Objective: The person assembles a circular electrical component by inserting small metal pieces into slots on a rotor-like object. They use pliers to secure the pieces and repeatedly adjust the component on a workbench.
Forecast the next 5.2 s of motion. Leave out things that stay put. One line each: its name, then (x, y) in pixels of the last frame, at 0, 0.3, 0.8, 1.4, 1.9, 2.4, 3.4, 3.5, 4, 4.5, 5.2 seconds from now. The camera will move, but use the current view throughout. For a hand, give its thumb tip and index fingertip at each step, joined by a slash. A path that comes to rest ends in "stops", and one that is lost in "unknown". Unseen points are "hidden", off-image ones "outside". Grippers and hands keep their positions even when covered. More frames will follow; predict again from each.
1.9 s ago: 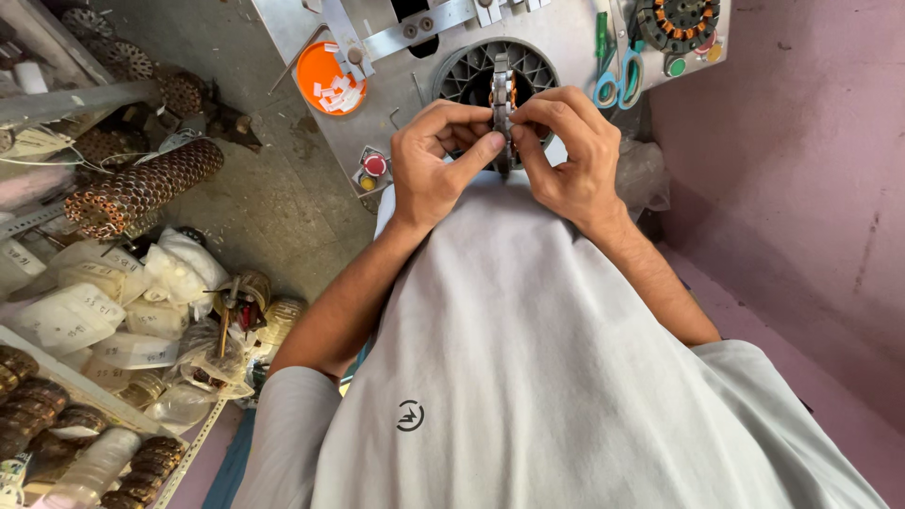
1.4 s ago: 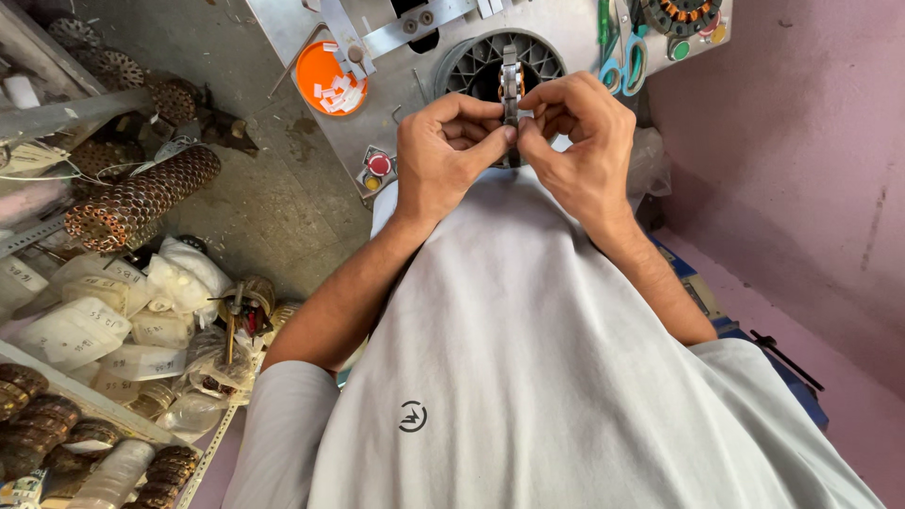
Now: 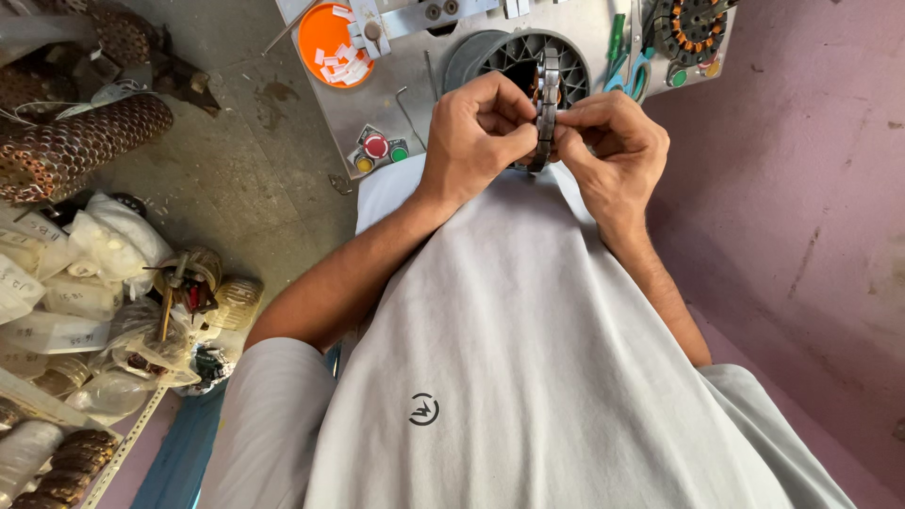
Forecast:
copper-wound stator on a steel shaft: (546, 106) (545, 109) (541, 107) (546, 111) (539, 112) (536, 118) (519, 126) stops
blue-handled scissors: (631, 62) (631, 62) (631, 62) (631, 62) (631, 62) (631, 62) (627, 67) (630, 78) (584, 218) (581, 204) (604, 166)
small white insulation paper piece: (556, 119) (553, 117) (548, 114) (547, 121) (538, 119) (552, 130) (587, 181) (574, 169) (575, 79) (509, 56) (461, 25)
left hand: (531, 124)/(529, 116) (528, 121)/(530, 119) (530, 118)/(526, 115) (533, 129)/(532, 109) (529, 132)/(524, 113) (532, 126)/(527, 120) (576, 180)/(599, 175) (568, 174)/(582, 159) (582, 92)/(579, 67) (510, 61)/(504, 58) (477, 24)/(472, 20)
right hand: (564, 124)/(564, 117) (559, 119)/(562, 117) (555, 117)/(558, 122) (553, 134)/(563, 120) (552, 130)/(558, 117) (571, 120)/(573, 115) (614, 103)/(635, 84) (619, 124)/(632, 106) (553, 263)/(554, 228) (548, 251)/(556, 219) (572, 225)/(575, 199)

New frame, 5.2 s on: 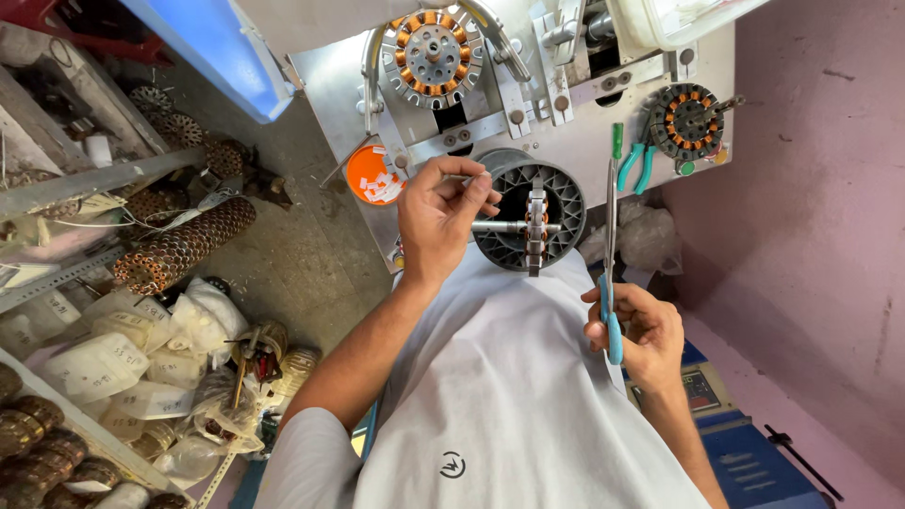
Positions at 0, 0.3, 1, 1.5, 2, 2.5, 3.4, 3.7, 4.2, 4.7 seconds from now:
blue-handled scissors: (608, 280) (608, 277) (583, 298) (577, 304) (572, 294) (572, 296) (566, 288) (569, 288) (608, 178) (589, 185)
small white insulation paper piece: (474, 177) (488, 179) (525, 214) (529, 227) (522, 225) (530, 218) (540, 203) (540, 202) (558, 241) (561, 254)
left hand: (486, 177)/(483, 170) (500, 183)/(496, 176) (532, 223)/(531, 204) (528, 233)/(526, 221) (533, 233)/(529, 216) (526, 224)/(525, 211) (535, 208)/(535, 201) (536, 210)/(537, 203) (554, 245)/(552, 227) (551, 254)/(544, 244)
right hand: (585, 327)/(589, 300) (582, 324)/(588, 296) (561, 340)/(570, 309) (555, 346)/(566, 314) (552, 344)/(562, 311) (553, 345)/(559, 310) (543, 331)/(551, 304) (549, 330)/(558, 306) (606, 200)/(622, 193) (594, 242)/(598, 231)

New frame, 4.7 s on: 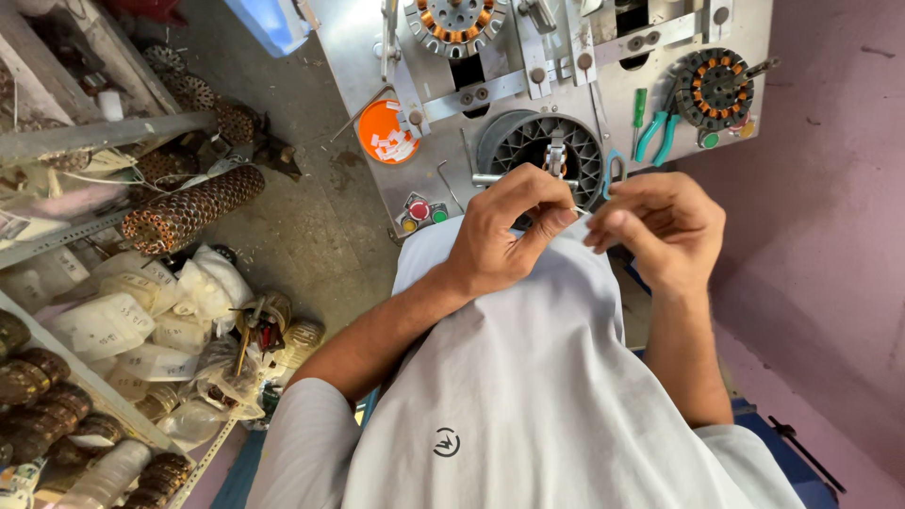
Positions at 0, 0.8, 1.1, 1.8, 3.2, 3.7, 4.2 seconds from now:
copper-wound stator on a steel shaft: (556, 160) (556, 160) (563, 181) (557, 185) (543, 204) (541, 243) (541, 243)
small white insulation paper piece: (583, 213) (566, 221) (577, 189) (565, 195) hidden hidden hidden
left hand: (572, 213)/(565, 202) (555, 223)/(560, 217) (548, 201)/(549, 171) (550, 203)/(551, 187) (528, 205)/(527, 187) (589, 234)/(582, 169) (572, 208)/(577, 190)
right hand: (617, 207)/(622, 196) (569, 222)/(580, 198) (581, 195)/(593, 177) (571, 201)/(575, 188) outside (676, 110)/(689, 107) (601, 186)/(618, 175)

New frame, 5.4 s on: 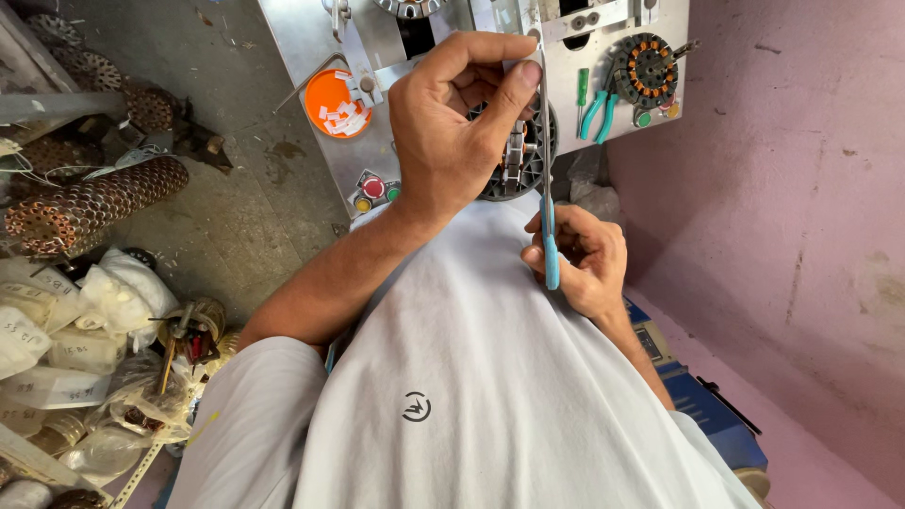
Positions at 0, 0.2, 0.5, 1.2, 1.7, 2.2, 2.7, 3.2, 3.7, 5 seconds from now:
copper-wound stator on a steel shaft: (515, 150) (515, 150) (515, 150) (515, 150) (515, 150) (515, 150) (533, 114) (525, 122) (517, 130) (507, 132)
blue-handled scissors: (547, 205) (547, 204) (555, 204) (558, 77) stops
small white insulation paper piece: (532, 57) (528, 58) (527, 61) (522, 125) (555, 147) (549, 111) (534, 121) (534, 129) (521, 137) hidden
left hand: (529, 66)/(528, 46) (524, 69)/(523, 49) (527, 72)/(524, 55) (514, 122)/(510, 120) (550, 152)/(550, 140) (533, 161)/(537, 79) (539, 180)/(535, 77) (517, 142)/(512, 119) (507, 142)/(510, 133) outside
right hand: (524, 249)/(533, 232) (525, 248)/(535, 231) (536, 247)/(545, 228) (578, 109)/(582, 106) (558, 156)/(565, 148) (549, 124)/(558, 103) (543, 124)/(542, 113) (543, 132)/(546, 123) (528, 136)/(532, 132) outside

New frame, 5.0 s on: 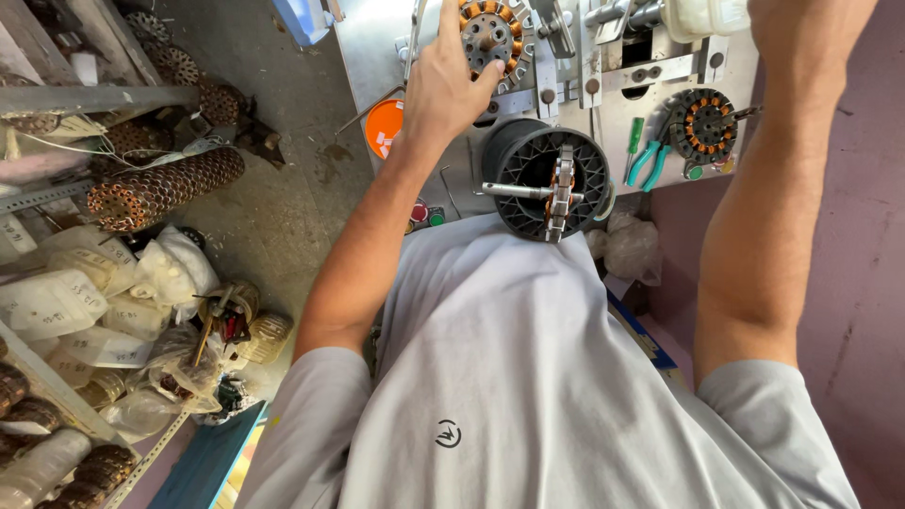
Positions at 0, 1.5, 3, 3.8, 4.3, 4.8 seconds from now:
blue-handled scissors: (605, 191) (605, 191) (601, 276) (600, 271) (603, 165) (614, 169)
small white insulation paper piece: hidden (563, 200) (598, 173) (588, 176) (597, 218) (607, 223)
left hand: (497, 62)/outside (581, 203)/(573, 202) (598, 180)/(591, 165) (586, 187)/(583, 174) (600, 233)/(599, 210) (598, 224)/(596, 215)
right hand: outside (640, 188)/(650, 178) (574, 324)/(585, 298) (581, 316)/(589, 293) (599, 197)/(612, 193) (625, 230)/(633, 220)

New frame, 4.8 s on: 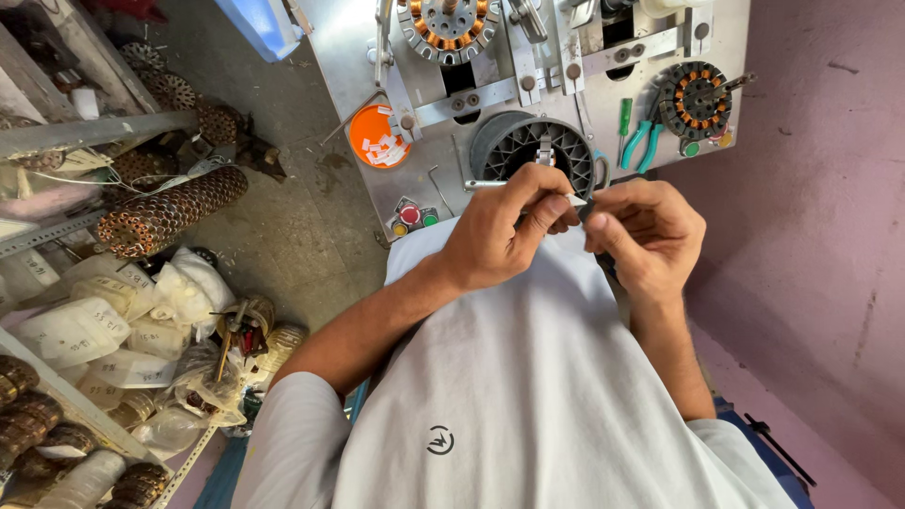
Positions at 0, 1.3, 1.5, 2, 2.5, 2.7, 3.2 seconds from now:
copper-wound stator on a steel shaft: (544, 153) (544, 153) (544, 153) (559, 176) (562, 174) (555, 165) (543, 153)
small white insulation paper piece: (575, 201) (573, 199) (583, 188) (568, 183) stops
left hand: (565, 202)/(563, 193) (564, 228)/(572, 185) (558, 253)/(557, 126) (554, 236)/(562, 142) (553, 202)/(554, 145) (548, 199)/(543, 170) (537, 180)/(541, 173)
right hand: (601, 208)/(608, 197) (578, 205)/(591, 188) (591, 191)/(599, 176) (574, 187)/(582, 177) (573, 181)/(571, 170) (568, 180)/(575, 172) (575, 183)/(578, 176)

